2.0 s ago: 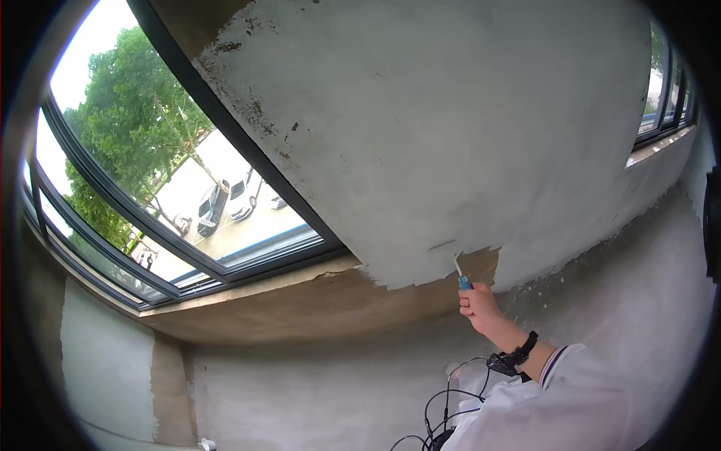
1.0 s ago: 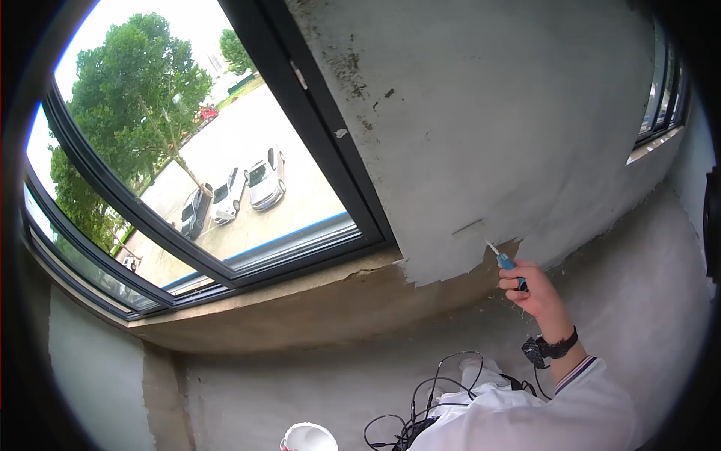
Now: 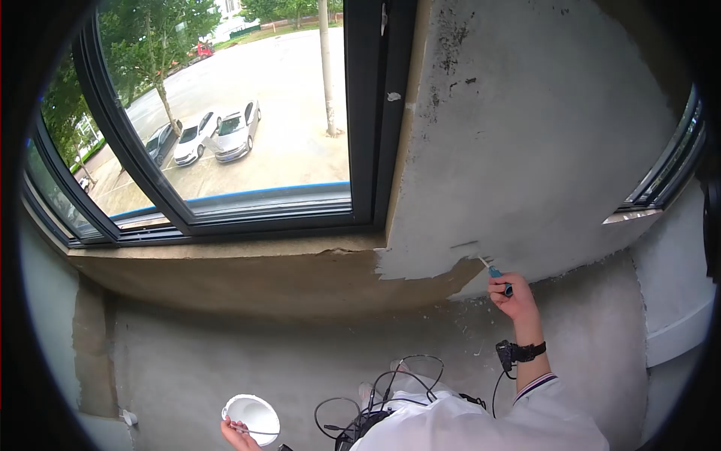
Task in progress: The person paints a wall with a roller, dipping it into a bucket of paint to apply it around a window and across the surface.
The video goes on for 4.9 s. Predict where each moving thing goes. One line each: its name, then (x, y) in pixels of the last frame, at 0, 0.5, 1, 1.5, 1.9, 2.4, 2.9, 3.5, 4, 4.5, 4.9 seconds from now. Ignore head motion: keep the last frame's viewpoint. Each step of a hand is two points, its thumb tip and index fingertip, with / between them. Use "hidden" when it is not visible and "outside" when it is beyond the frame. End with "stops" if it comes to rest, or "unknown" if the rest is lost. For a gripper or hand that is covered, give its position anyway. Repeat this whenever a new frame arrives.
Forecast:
small paint roller with blue handle: (484, 262) (474, 270) (482, 267) (484, 270) (496, 265) (483, 278) (481, 274) (483, 272) (489, 268) (492, 268) (496, 267)
small white paint bucket: (250, 421) (276, 399) (281, 416) (286, 412) (261, 417) (268, 422) (290, 416) (308, 406) (317, 388) hidden hidden
left hand: (234, 427)/(230, 421) (246, 421)/(250, 417) (266, 438)/(249, 426) (255, 437)/(252, 427) (227, 427)/(229, 421) (252, 442)/(238, 428) (282, 443)/(267, 432) (290, 430)/(275, 418) (300, 415)/(285, 402) unknown
right hand: (498, 280)/(501, 278) (478, 286)/(483, 283) (486, 287)/(490, 283) (488, 294)/(490, 287) (506, 307)/(504, 290) (487, 305)/(489, 299) (480, 292)/(485, 290) (477, 287)/(481, 285) (486, 284)/(490, 280) (486, 285)/(491, 282) (494, 287)/(496, 280)

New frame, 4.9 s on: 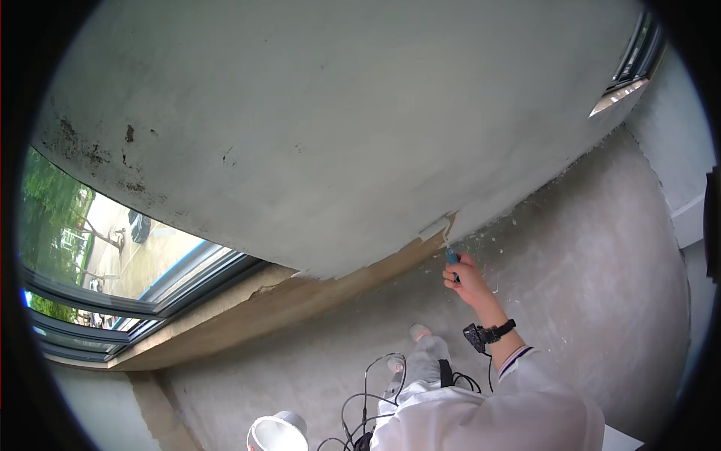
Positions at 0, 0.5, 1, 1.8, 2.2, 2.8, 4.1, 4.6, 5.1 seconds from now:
small paint roller with blue handle: (446, 241) (452, 242) (465, 246) (484, 294) (517, 317) (516, 329) hidden hidden (387, 343)
small white paint bucket: hidden hidden (294, 432) (283, 435) (262, 442) (252, 444) hidden hidden (238, 429)
right hand: (449, 270)/(452, 258) (455, 267)/(458, 257) (463, 279)/(465, 262) (499, 309)/(498, 295) (529, 322)/(528, 322) (527, 335)/(527, 335) unknown

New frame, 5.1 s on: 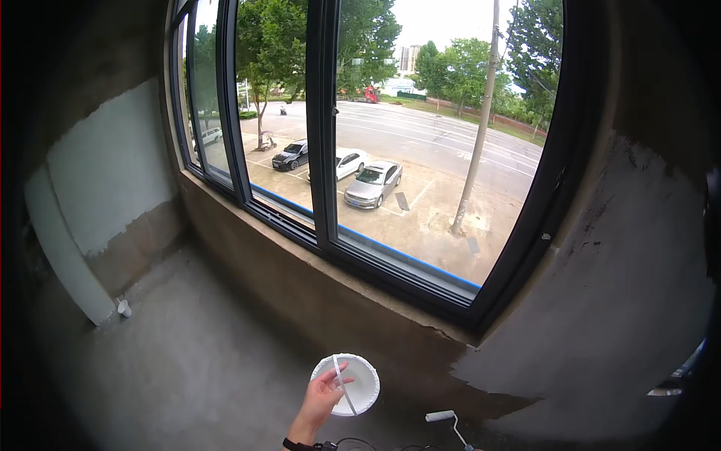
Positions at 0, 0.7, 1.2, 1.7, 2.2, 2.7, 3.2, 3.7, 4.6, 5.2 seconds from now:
small paint roller with blue handle: (457, 431) (433, 411) (455, 407) (443, 410) (449, 409) (421, 405) (354, 413) (347, 405) (345, 422) (357, 420)
small white paint bucket: (346, 384) (318, 377) (325, 384) (329, 389) (334, 392) (337, 392) (323, 392) (324, 390) (312, 406) (325, 404)
left hand: (343, 392)/(343, 366) (324, 401)/(319, 360) (330, 416)/(327, 368) (333, 418)/(332, 370) (340, 418)/(340, 375) (335, 407)/(347, 377) (344, 414)/(344, 393) (357, 426)/(354, 408) (329, 398)/(333, 410) (343, 409)/(343, 419)
right hand: (468, 450)/(465, 447) (448, 448)/(447, 440) (462, 443)/(462, 433) (453, 447)/(452, 436) (458, 447)/(457, 437) (447, 445)/(448, 429) (369, 438)/(363, 429) (358, 428)/(355, 425) (351, 434)/(348, 434) (367, 436)/(371, 421)

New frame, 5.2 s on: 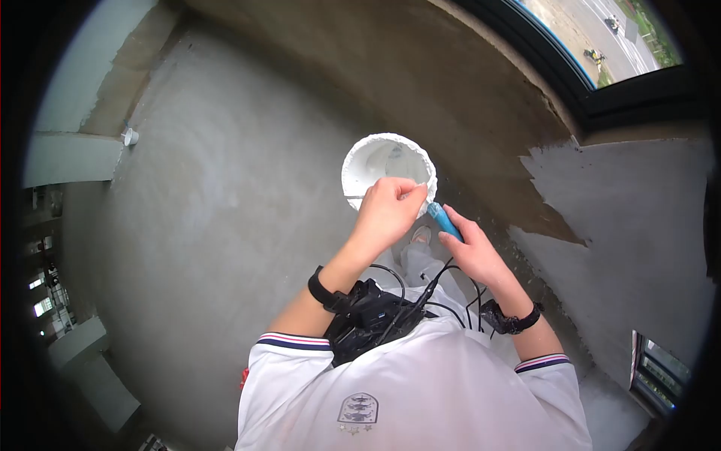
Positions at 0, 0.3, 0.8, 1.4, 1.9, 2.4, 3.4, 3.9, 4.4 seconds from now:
small paint roller with blue handle: (429, 205) (433, 197) (444, 206) (450, 199) (461, 206) (451, 202) (413, 190) (453, 210) (464, 238)
small white paint bucket: (389, 176) (403, 176) (418, 187) (430, 190) (449, 198) (436, 193) (386, 191) (440, 201) (465, 204)
left hand: (422, 188)/(416, 206) (432, 180)/(417, 207) (426, 169)/(410, 196) (420, 165)/(408, 192) (438, 152)/(429, 175) (417, 158)/(409, 181) (358, 172)/(363, 199) (440, 180)/(444, 204) (470, 185)/(471, 207)
right hand: (443, 237)/(447, 208) (445, 231)/(452, 215) (494, 316)/(483, 289) (522, 308)/(515, 310) (501, 374)/(488, 363) (474, 353)/(469, 348) (496, 239)/(485, 228) (460, 259)/(473, 247) (469, 268)/(470, 268)

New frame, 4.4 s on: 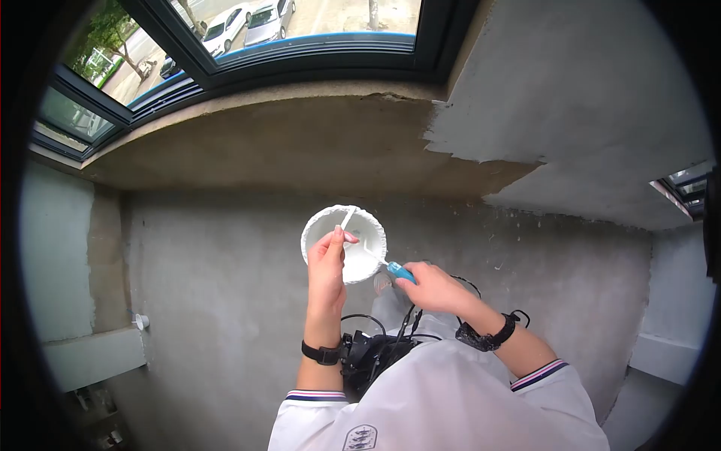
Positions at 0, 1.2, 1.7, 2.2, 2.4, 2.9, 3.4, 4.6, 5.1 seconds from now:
small paint roller with blue handle: (383, 262) (573, 206) (551, 186) (582, 188) (552, 189) (576, 189) (553, 189) (510, 188) (537, 183)
small white paint bucket: (344, 244) (432, 202) (414, 245) (402, 253) (399, 250) (397, 264) (386, 274) (357, 323) (342, 290)
left hand: (336, 227)/(352, 241) (404, 192)/(408, 185) (379, 252)/(377, 238) (369, 264)/(364, 250) (364, 270)/(359, 255) (362, 271)/(358, 258) (349, 291)/(342, 277) (314, 351)/(313, 340) (304, 324)/(302, 312)
right hand: (403, 282)/(409, 280) (579, 236)/(576, 234) (556, 202)/(554, 205) (587, 206)/(584, 207) (558, 204)/(556, 207) (580, 212)/(578, 211) (557, 204)/(556, 205) (514, 203)/(513, 205) (541, 206)/(540, 203)

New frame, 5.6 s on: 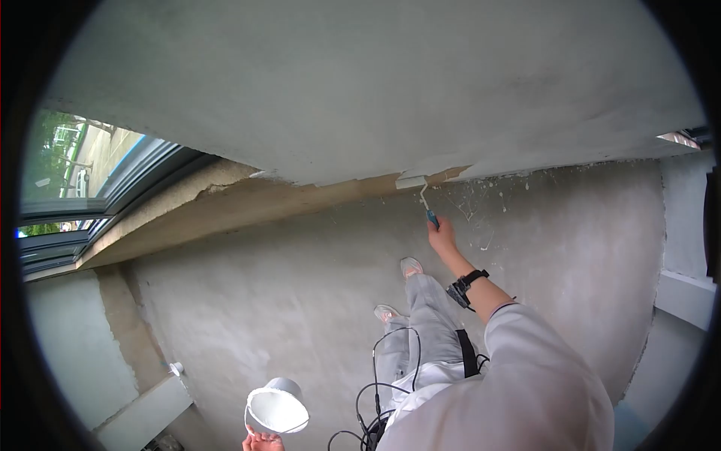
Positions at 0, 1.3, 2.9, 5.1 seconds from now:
small paint roller with blue handle: (425, 201) (454, 228) (493, 202) hidden
small white paint bucket: (277, 407) (212, 366) (284, 427) hidden
left hand: (248, 437)/(252, 439) (194, 380)/(193, 366) outside unknown
right hand: (430, 222)/(432, 222) (462, 296)/(472, 270) (500, 240)/(500, 232) unknown

